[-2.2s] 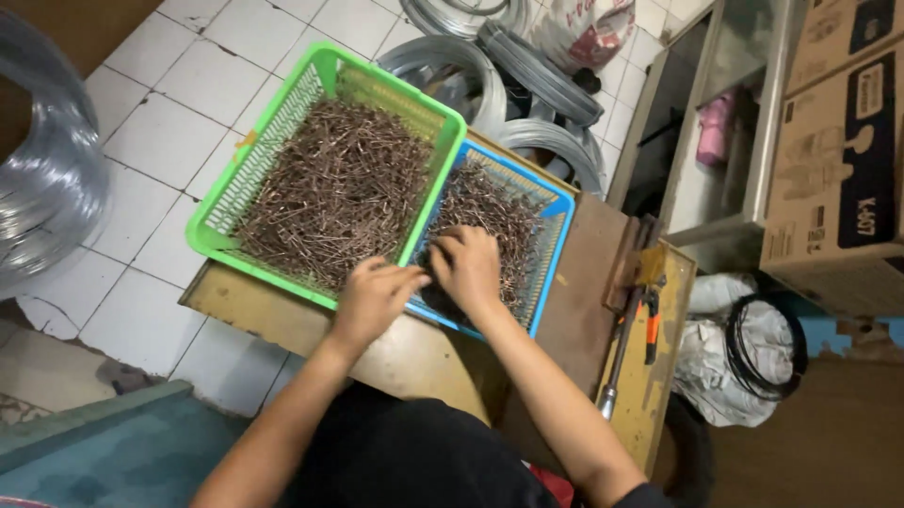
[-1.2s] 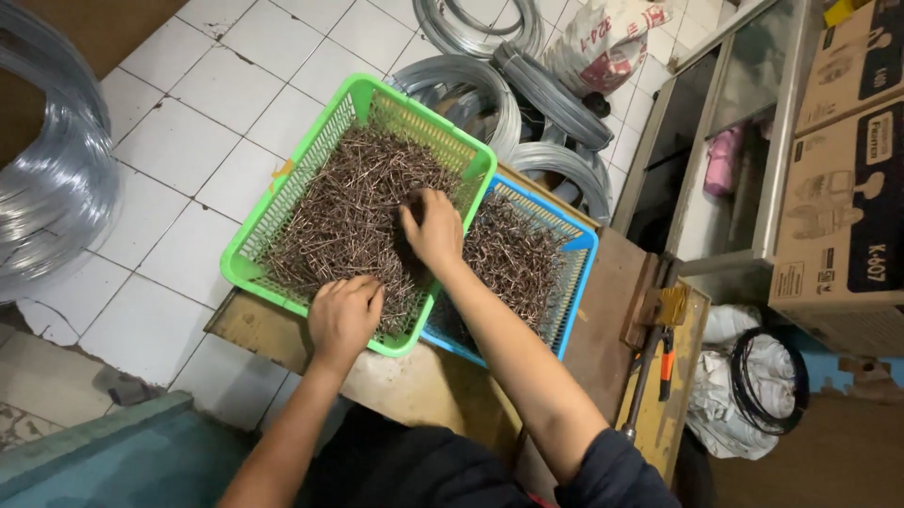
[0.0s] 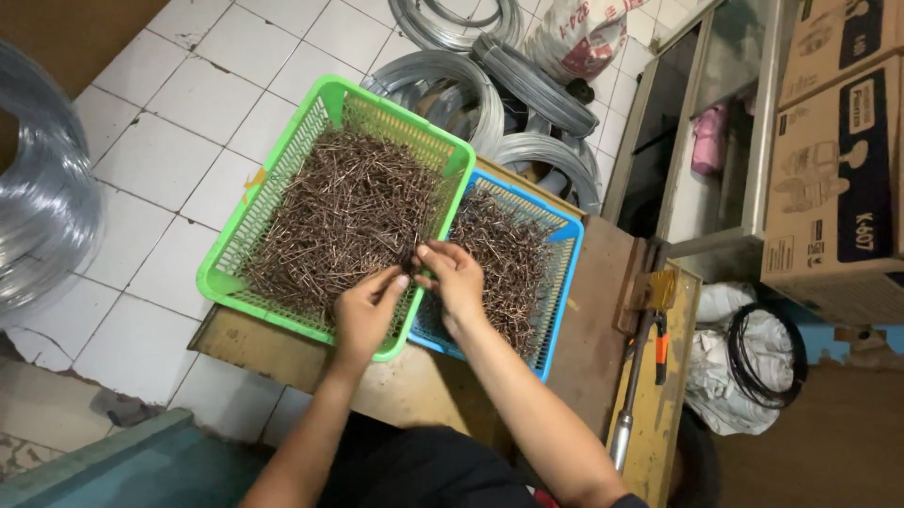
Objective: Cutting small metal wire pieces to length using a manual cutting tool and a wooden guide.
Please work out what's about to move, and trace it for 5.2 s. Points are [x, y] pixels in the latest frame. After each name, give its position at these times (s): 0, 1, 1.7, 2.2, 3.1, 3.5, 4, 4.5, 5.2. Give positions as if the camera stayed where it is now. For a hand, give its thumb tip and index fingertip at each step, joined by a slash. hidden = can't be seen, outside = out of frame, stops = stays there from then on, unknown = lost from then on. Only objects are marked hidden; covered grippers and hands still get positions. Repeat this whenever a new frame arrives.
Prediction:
metal press lever with chrome handle: [631, 384] [631, 384] [627, 393] [672, 393] [665, 393] [642, 393] [643, 388] [651, 382] [636, 372]
short copper wire piece: [414, 271] [576, 315] [629, 293] [620, 296] [635, 299] [636, 300] [639, 299] [640, 299] hidden
left hand: [407, 278]/[400, 268] [572, 315]/[574, 310] [616, 290]/[617, 288] [608, 291]/[608, 291] [632, 297]/[633, 295] stops
right hand: [421, 252]/[430, 245] [588, 313]/[573, 318] [619, 403]/[628, 411] [663, 401]/[675, 418] [658, 400]/[667, 418] [635, 402]/[641, 416] [658, 384]/[609, 403] [664, 371]/[635, 410] [641, 375]/[616, 412]

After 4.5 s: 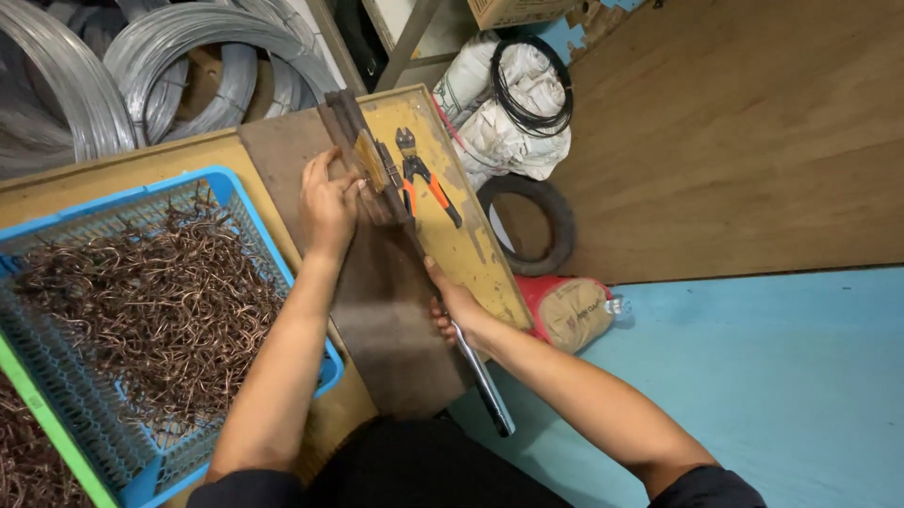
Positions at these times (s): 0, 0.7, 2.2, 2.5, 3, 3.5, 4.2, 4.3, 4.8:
metal press lever with chrome handle: [428, 271] [416, 258] [419, 259] [419, 259] [423, 274] [449, 267] [429, 278] [421, 276] [419, 289]
short copper wire piece: [367, 182] hidden hidden hidden [368, 187] [373, 196] [364, 249] [363, 254] [275, 390]
left hand: [363, 185]/[361, 179] [363, 186]/[365, 184] [362, 187]/[363, 178] [361, 188]/[363, 181] [366, 191]/[362, 186] [372, 202]/[371, 196] [352, 258]/[348, 252] [352, 265]/[346, 260] [286, 397]/[283, 391]
right hand: [428, 255]/[434, 309] [420, 264]/[428, 314] [423, 267]/[427, 315] [423, 265]/[426, 314] [422, 294]/[442, 295] [439, 274]/[467, 279] [424, 290]/[443, 289] [416, 292]/[436, 291] [359, 327]/[356, 306]

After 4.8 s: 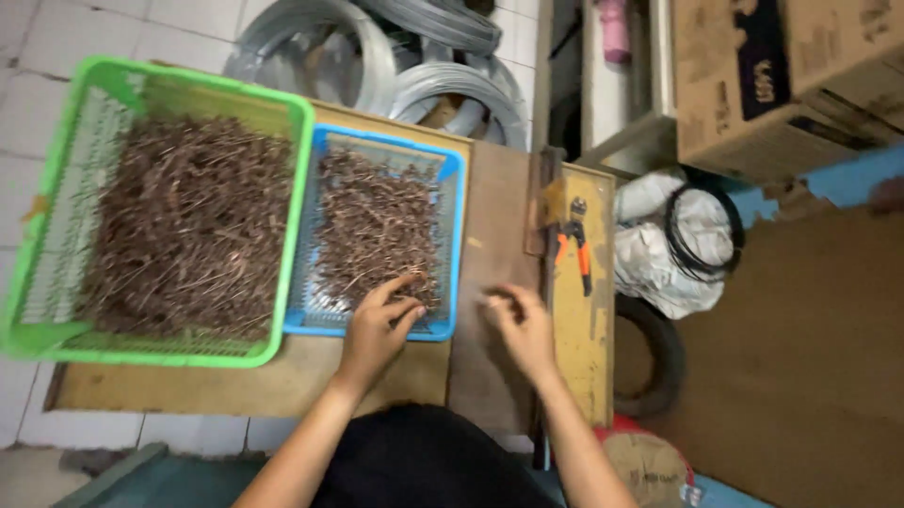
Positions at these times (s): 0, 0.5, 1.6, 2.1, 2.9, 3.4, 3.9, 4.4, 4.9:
metal press lever with chrome handle: [547, 303] [547, 303] [547, 303] [547, 303] [549, 310] [558, 315] [590, 315] stops
short copper wire piece: hidden hidden [270, 242] [374, 252] [529, 241] [524, 217] [534, 218] [542, 211] [544, 218]
left hand: [423, 311]/[423, 305] [353, 297]/[351, 289] [248, 280]/[220, 254] [359, 260]/[363, 251] [507, 239]/[509, 234] [511, 216]/[512, 213] [521, 218]/[522, 220] [531, 209]/[535, 208] [537, 217]/[538, 211]
right hand: [491, 300]/[497, 286] [362, 278]/[356, 270] [266, 219]/[276, 213] [390, 243]/[396, 238] [556, 292]/[564, 289] [549, 327]/[554, 335] [584, 311]/[583, 331] stops

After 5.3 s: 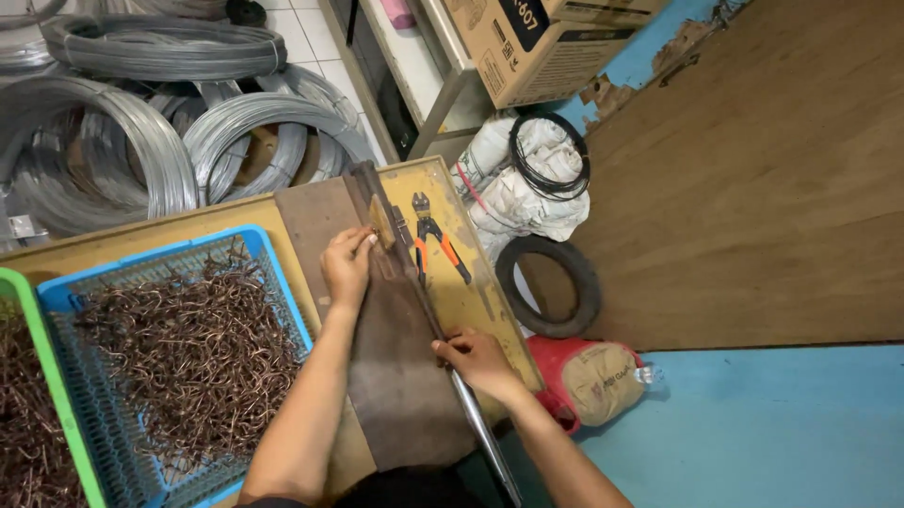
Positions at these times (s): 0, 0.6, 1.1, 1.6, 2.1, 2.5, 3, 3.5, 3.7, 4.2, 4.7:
metal press lever with chrome handle: [439, 336] [436, 329] [429, 315] [433, 316] [430, 316] [430, 318] [430, 316] [429, 319] [432, 320] [448, 324] [453, 298]
short copper wire piece: [379, 236] [384, 235] hidden hidden hidden hidden hidden hidden hidden [384, 240] [392, 256]
left hand: [374, 238]/[373, 233] [379, 236]/[378, 232] [383, 236]/[381, 236] [381, 234]/[378, 237] [381, 238]/[379, 236] [382, 237]/[381, 235] [382, 238]/[382, 234] [383, 240]/[382, 235] [382, 241]/[379, 236] [380, 242]/[378, 234] [385, 262]/[384, 255]
right hand: [432, 346]/[440, 361] [441, 312]/[420, 376] [428, 320]/[433, 368] [431, 320]/[435, 365] [431, 320]/[433, 365] [432, 322]/[434, 367] [431, 321]/[435, 370] [431, 322]/[435, 368] [429, 324]/[442, 344] [438, 327]/[455, 328] [444, 304]/[463, 312]

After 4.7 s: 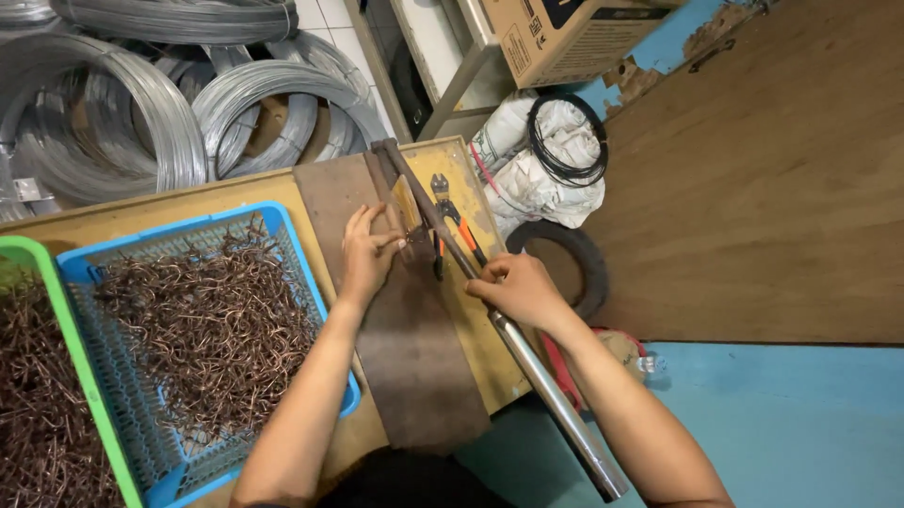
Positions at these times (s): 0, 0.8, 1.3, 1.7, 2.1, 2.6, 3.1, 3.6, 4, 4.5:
metal press lever with chrome handle: [477, 285] [447, 306] [446, 319] stops
short copper wire piece: [411, 237] [392, 274] [401, 325] [296, 394] hidden hidden hidden hidden hidden hidden
short copper wire piece: hidden hidden hidden hidden hidden hidden hidden outside [133, 456] [350, 358]
left hand: [403, 243]/[402, 236] [378, 283]/[374, 276] [396, 331]/[394, 323] [290, 408]/[286, 402] [240, 389]/[244, 383] [103, 496]/[100, 490] outside outside [133, 465]/[124, 448] [348, 391]/[342, 365]
right hand: [469, 290]/[487, 299] [443, 320]/[456, 318] [432, 314]/[441, 295] [315, 379]/[307, 350] [251, 360]/[253, 348] [99, 434]/[93, 422] outside outside/[7, 492] [159, 468]/[148, 458] [364, 333]/[365, 340]

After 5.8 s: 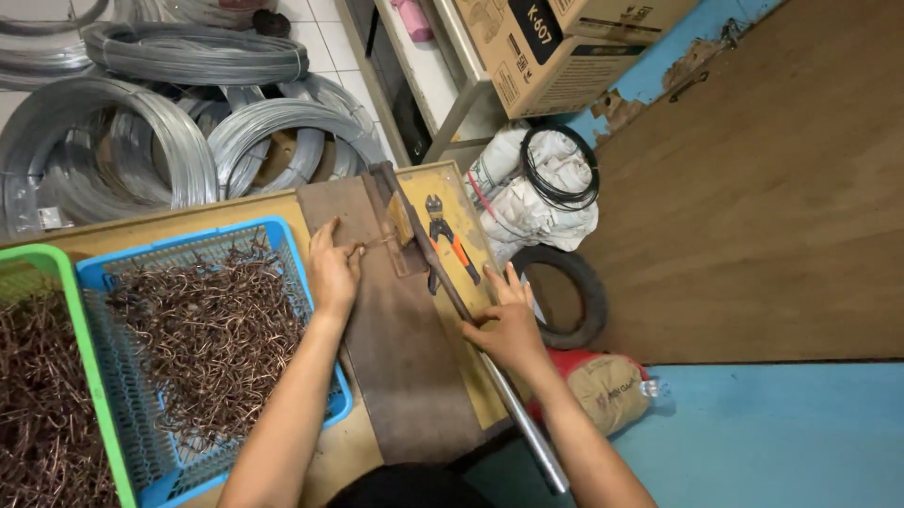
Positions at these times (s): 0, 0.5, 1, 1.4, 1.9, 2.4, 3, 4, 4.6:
left hand: [360, 250]/[360, 246] [363, 250]/[364, 247] [364, 247]/[364, 245] [372, 264]/[374, 263] [367, 255]/[371, 256] [360, 242]/[367, 243] [360, 237]/[365, 239] [374, 259]/[377, 261] [364, 263]/[370, 263]

